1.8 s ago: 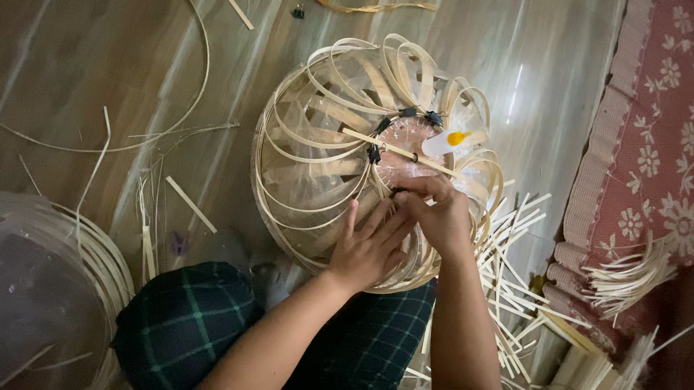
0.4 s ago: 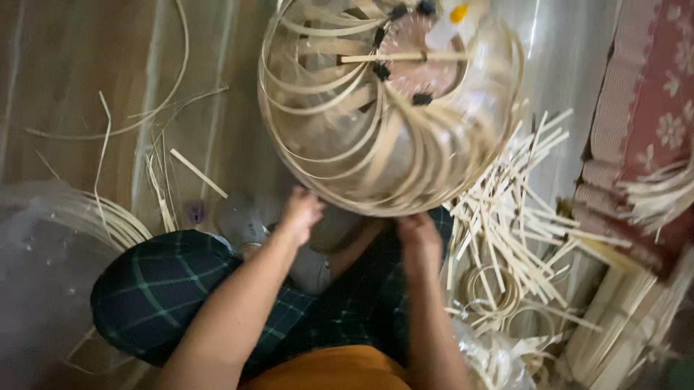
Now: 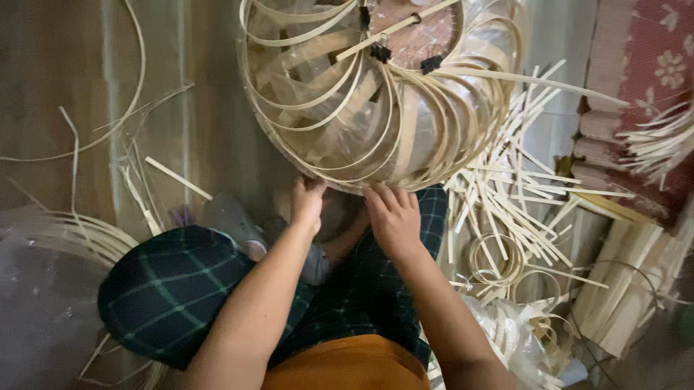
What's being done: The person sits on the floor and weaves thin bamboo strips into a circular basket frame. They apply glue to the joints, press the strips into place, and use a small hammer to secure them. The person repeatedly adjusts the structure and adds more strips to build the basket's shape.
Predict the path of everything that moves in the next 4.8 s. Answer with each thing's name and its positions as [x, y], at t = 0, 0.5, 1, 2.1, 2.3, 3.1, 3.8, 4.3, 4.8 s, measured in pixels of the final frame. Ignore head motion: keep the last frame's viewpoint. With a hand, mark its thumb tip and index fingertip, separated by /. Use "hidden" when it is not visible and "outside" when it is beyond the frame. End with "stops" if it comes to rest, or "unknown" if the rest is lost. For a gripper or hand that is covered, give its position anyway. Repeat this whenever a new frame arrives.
round bamboo basket frame: [382, 76] [392, 80] [384, 89] [384, 87] [373, 95] [386, 100] [377, 104] [393, 102] [401, 101]
wooden-handled knife: hidden hidden hidden hidden hidden hidden hidden [574, 295] [424, 232]
left hand: [324, 178]/[320, 173] [318, 174]/[309, 167] [324, 179]/[299, 165] [325, 169]/[302, 156] [322, 168]/[303, 158] [325, 169]/[298, 155] [316, 178]/[299, 163] [321, 178]/[317, 173] [335, 181]/[329, 177]
right hand: [370, 203]/[368, 191] [365, 193]/[366, 189] [352, 188]/[357, 186] [365, 187]/[362, 184] [354, 191]/[357, 187] [341, 180]/[337, 174] [439, 242]/[440, 236] [536, 290]/[540, 281] [391, 222]/[401, 211]

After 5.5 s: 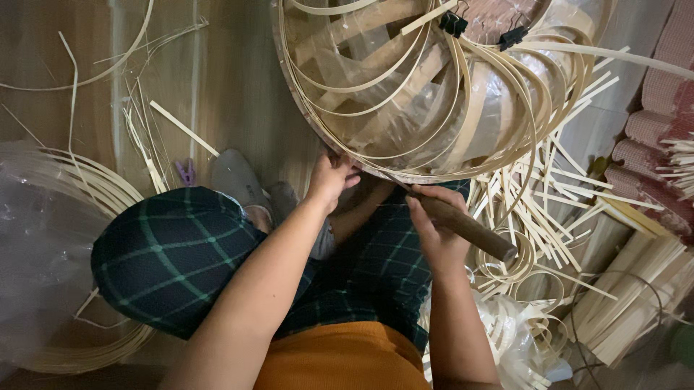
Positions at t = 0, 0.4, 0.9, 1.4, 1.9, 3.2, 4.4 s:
round bamboo basket frame: [436, 78] [437, 76] [439, 79] [439, 79] [439, 78] [470, 79] [459, 78]
wooden-handled knife: [447, 214] [448, 209] [449, 214] [449, 214] [446, 214] [382, 214] [340, 187]
left hand: [351, 155]/[344, 147] [352, 154]/[346, 149] [351, 154]/[340, 143] [351, 153]/[340, 143] [351, 152]/[343, 144] [427, 212]/[439, 206] [380, 161]/[389, 151]
right hand: [410, 202]/[423, 190] [406, 196]/[418, 184] [407, 198]/[420, 186] [406, 197]/[419, 185] [404, 196]/[415, 184] [436, 204]/[447, 185] [398, 183]/[393, 169]

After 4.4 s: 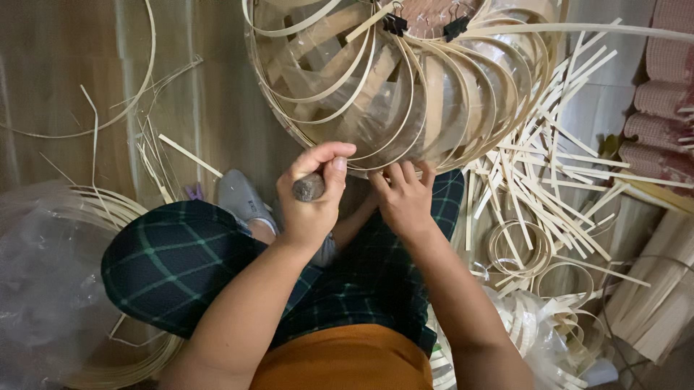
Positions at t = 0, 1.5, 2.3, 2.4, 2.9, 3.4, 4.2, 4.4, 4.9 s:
wooden-handled knife: [309, 187] [444, 223] [415, 214] [408, 201] [343, 200] [340, 197] [349, 202] stops
left hand: [342, 159]/[349, 150] [341, 179]/[345, 168] [351, 172]/[356, 154] [379, 205]/[386, 173] [380, 176]/[388, 169] [374, 169]/[384, 162] [382, 175]/[394, 164] [385, 177]/[397, 170] [383, 184]/[389, 173]
right hand: [378, 181]/[372, 168] [412, 213]/[421, 199] [387, 204]/[398, 187] [382, 195]/[387, 183] [421, 174]/[428, 166] [422, 175]/[423, 168] [417, 185]/[410, 179] [417, 187]/[411, 177] [426, 180]/[424, 178]

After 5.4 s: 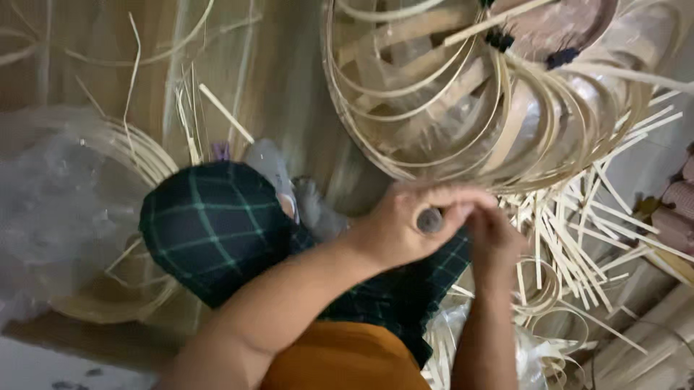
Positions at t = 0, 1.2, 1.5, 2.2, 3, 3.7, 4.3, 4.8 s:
round bamboo basket frame: [493, 85] [520, 114] [520, 114] [521, 122] [510, 104] [506, 108] [499, 100] [528, 110]
wooden-handled knife: [428, 220] [563, 263] [554, 278] [538, 258] [520, 255] [515, 243] [512, 249] [516, 251]
left hand: [480, 205]/[496, 194] [503, 276]/[530, 235] [419, 199]/[428, 179] [416, 199]/[425, 183] [566, 248]/[583, 250] [564, 229]/[578, 230] [556, 237]/[574, 238] [563, 239]/[585, 243]
right hand: [476, 214]/[483, 205] [541, 234]/[521, 227] [530, 249]/[528, 242] [505, 226]/[506, 219] [504, 216]/[520, 198] [493, 211]/[499, 206] [468, 216]/[476, 201] [503, 219]/[508, 208]

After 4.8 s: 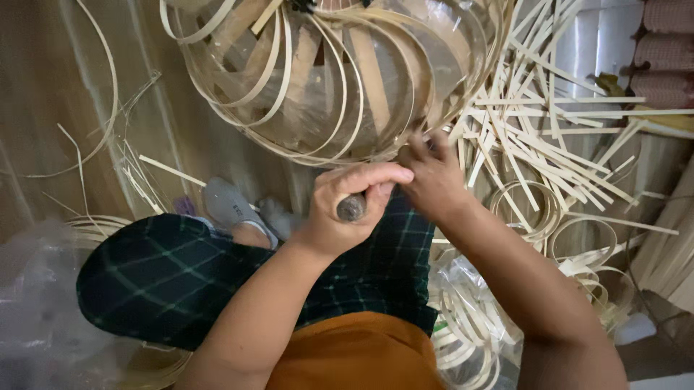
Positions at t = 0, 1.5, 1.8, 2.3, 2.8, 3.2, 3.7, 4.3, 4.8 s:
round bamboo basket frame: [338, 69] [335, 55] [335, 55] [308, 59] [330, 60] [331, 62] [270, 74] [288, 66] [295, 58]
wooden-handled knife: [350, 208] [476, 183] [484, 190] [439, 213] [394, 209] [368, 183] [277, 224] [233, 193] [243, 205]
left hand: [392, 176]/[404, 172] [449, 237]/[446, 187] [331, 183]/[330, 172] [270, 164]/[258, 144] [277, 164]/[267, 141] [281, 162]/[266, 137] [319, 209]/[331, 201] [262, 160]/[271, 149] [274, 168]/[284, 157]
right hand: [408, 171]/[408, 158] [430, 169]/[419, 163] [459, 181]/[459, 175] [408, 209]/[415, 193] [357, 203]/[360, 188] [324, 183]/[332, 169] [344, 187]/[348, 164] [377, 172]/[372, 166] [387, 163]/[384, 151]

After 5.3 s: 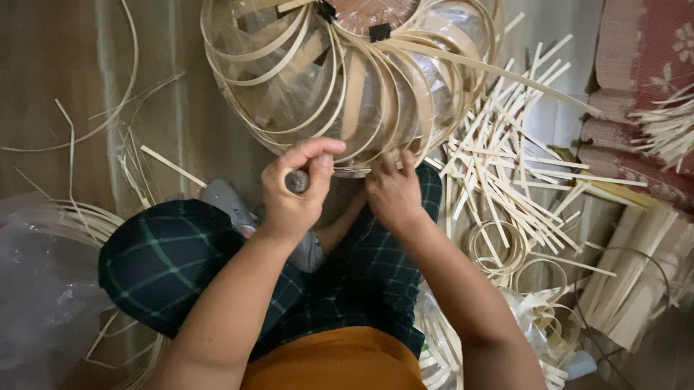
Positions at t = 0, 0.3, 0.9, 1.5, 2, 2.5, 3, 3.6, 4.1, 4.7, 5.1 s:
round bamboo basket frame: [351, 76] [342, 78] [356, 82] [356, 77] [356, 77] [351, 74] [358, 75] [363, 73] [355, 86] [351, 95] [349, 97]
wooden-handled knife: [296, 182] [310, 178] [301, 185] [364, 240] [444, 229] [462, 227] [462, 230] [456, 230] [443, 219] [436, 189] [422, 178]
left hand: [329, 152]/[337, 146] [337, 160]/[346, 150] [329, 154]/[339, 145] [400, 233]/[410, 214] [313, 155]/[311, 128] [350, 165]/[353, 155] [320, 163]/[312, 154] [282, 149]/[284, 149] [281, 147]/[276, 141] [273, 147]/[280, 142] [282, 149]/[279, 138]
right hand: [374, 187]/[376, 177] [381, 186]/[379, 179] [370, 177]/[370, 176] [357, 190]/[363, 180] [409, 204]/[413, 195] [432, 215]/[436, 204] [432, 217]/[436, 206] [428, 217]/[434, 206] [412, 206]/[416, 193] [400, 183]/[407, 170] [385, 175]/[388, 166]

